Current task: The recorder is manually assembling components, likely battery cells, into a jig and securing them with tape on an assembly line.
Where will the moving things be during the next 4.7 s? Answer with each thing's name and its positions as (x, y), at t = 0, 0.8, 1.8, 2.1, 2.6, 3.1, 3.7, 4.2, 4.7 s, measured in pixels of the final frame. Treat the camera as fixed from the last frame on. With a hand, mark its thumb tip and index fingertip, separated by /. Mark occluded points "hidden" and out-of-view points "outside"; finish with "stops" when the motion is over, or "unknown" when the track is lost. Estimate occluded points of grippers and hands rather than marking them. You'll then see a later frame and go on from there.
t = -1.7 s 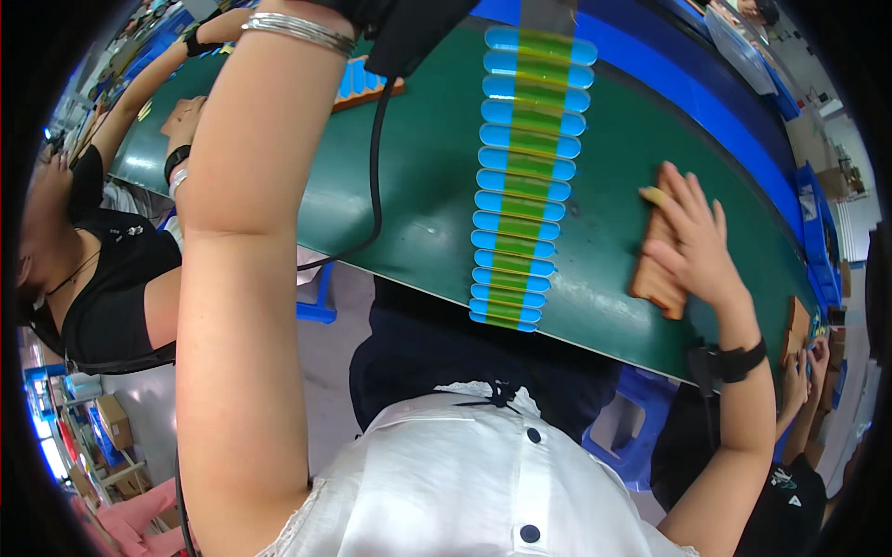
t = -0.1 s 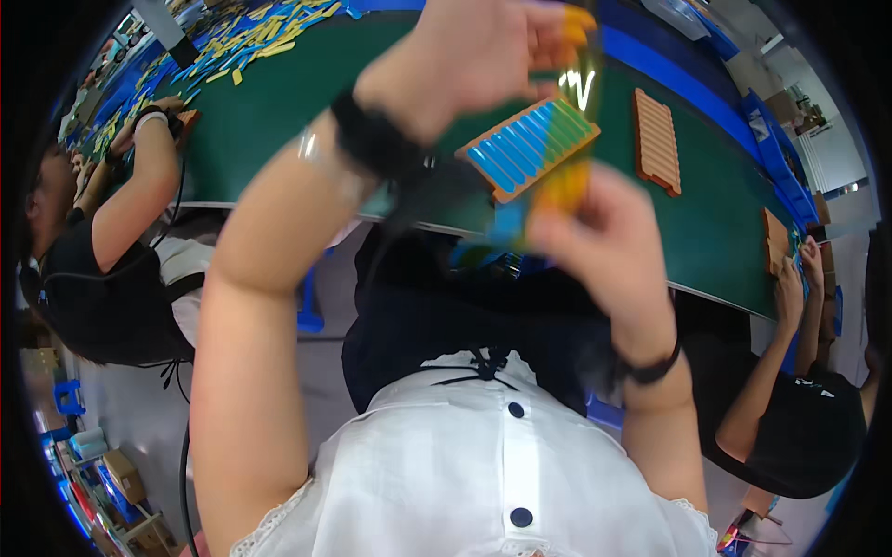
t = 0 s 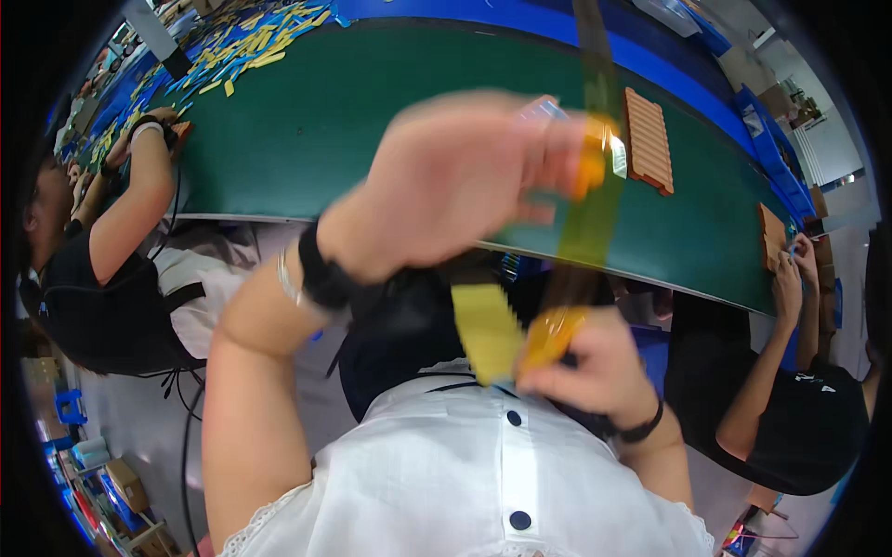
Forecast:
yellow tape strip with blue pieces: (578, 258) hidden (529, 159) (515, 165) (513, 173) (505, 174) (499, 183) (512, 180) hidden
orange grooved jig tray: (544, 114) (544, 114) (487, 169) stops
right hand: (523, 371)/(525, 350) (594, 210)/(584, 154) (560, 156)/(534, 126) (507, 270)/(504, 233) (500, 265)/(501, 226) (513, 222)/(508, 218) (513, 140)/(509, 169) (518, 77)/(520, 100) (485, 139)/(494, 131)

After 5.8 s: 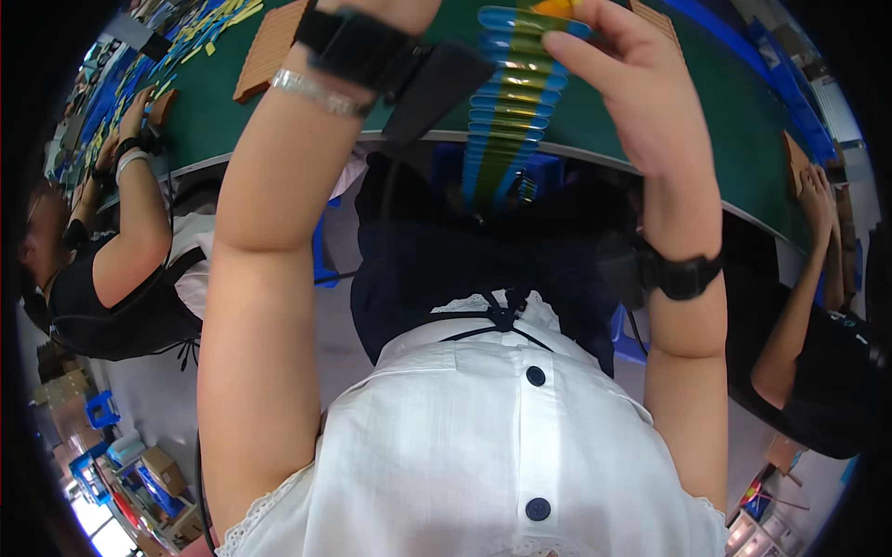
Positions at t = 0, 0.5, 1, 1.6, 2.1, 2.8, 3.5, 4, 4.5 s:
yellow tape strip with blue pieces: (513, 104) (635, 299) (623, 153) (593, 48) (597, 38) (589, 17) (581, 9) stops
right hand: (546, 56)/(535, 33) (617, 365)/(614, 358) (590, 126)/(597, 71) (622, 111)/(613, 100) (622, 107)/(614, 104) (597, 112)/(602, 113) (592, 119)/(598, 112) stops

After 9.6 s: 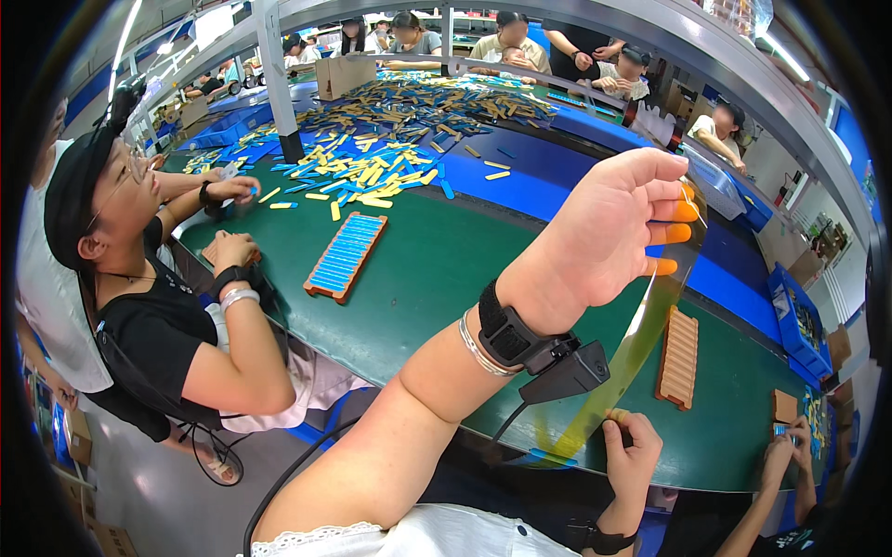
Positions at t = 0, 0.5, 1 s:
yellow tape strip with blue pieces: (629, 362) (638, 363) (603, 362)
left hand: (670, 155)/(697, 197) (691, 163)/(700, 198) (591, 82)/(655, 136)
right hand: (605, 422)/(613, 417) (609, 424)/(613, 418) (606, 404)/(609, 397)

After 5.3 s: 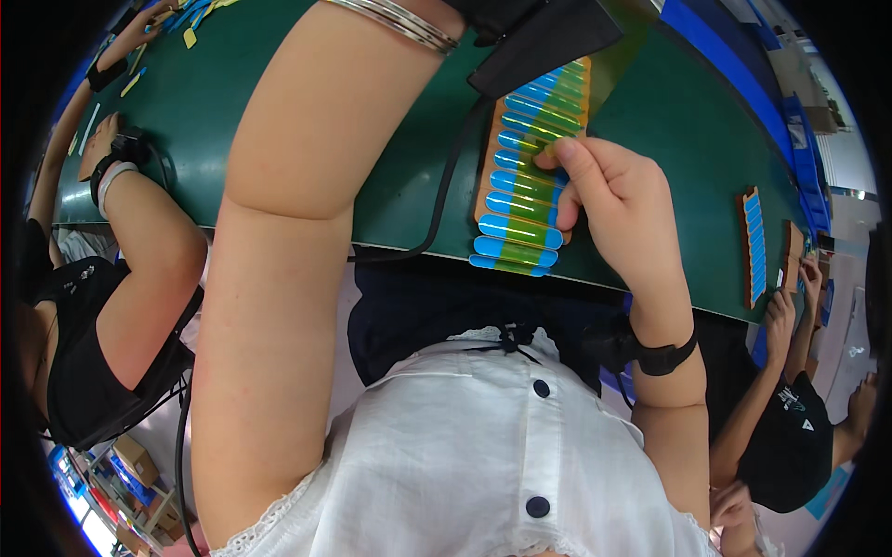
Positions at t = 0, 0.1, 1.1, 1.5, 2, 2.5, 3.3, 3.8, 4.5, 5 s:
yellow tape strip with blue pieces: (532, 174) (534, 173) (552, 115) (566, 68) (585, 72) (612, 55) (648, 46) (652, 60) (666, 57) (613, 97)
white paper slip: hidden hidden (738, 176) (681, 161) (674, 189) hidden hidden hidden hidden hidden
right hand: (564, 146)/(544, 171) (564, 134)/(543, 162) (675, 181)/(676, 164) (667, 200)/(704, 159) (676, 183)/(671, 175) unknown

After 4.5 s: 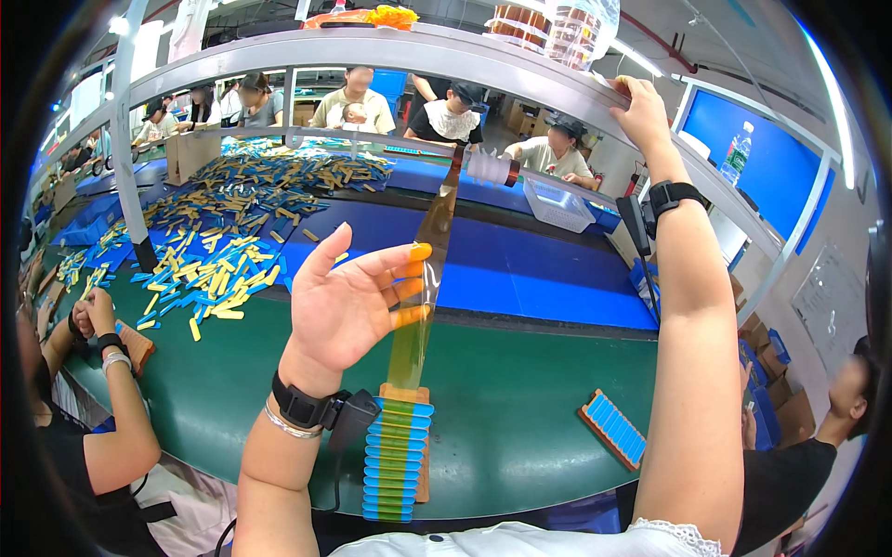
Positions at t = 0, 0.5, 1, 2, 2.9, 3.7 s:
yellow tape strip with blue pieces: (399, 421) (392, 439) (412, 473) (398, 466) (515, 532) (519, 465)
orange grooved jig tray: (415, 444) (415, 444) (415, 444) (285, 340) (306, 383) (306, 383)
left hand: (337, 226)/(421, 249) (327, 222)/(424, 235) (391, 220)/(451, 259) (344, 279)/(404, 300) (453, 405)/(498, 459) (522, 272)/(574, 311)
right hand: (614, 105)/(617, 77) (516, 444)/(521, 429) (442, 442)/(430, 404) (347, 350)/(353, 349) outside (594, 422)/(586, 381)

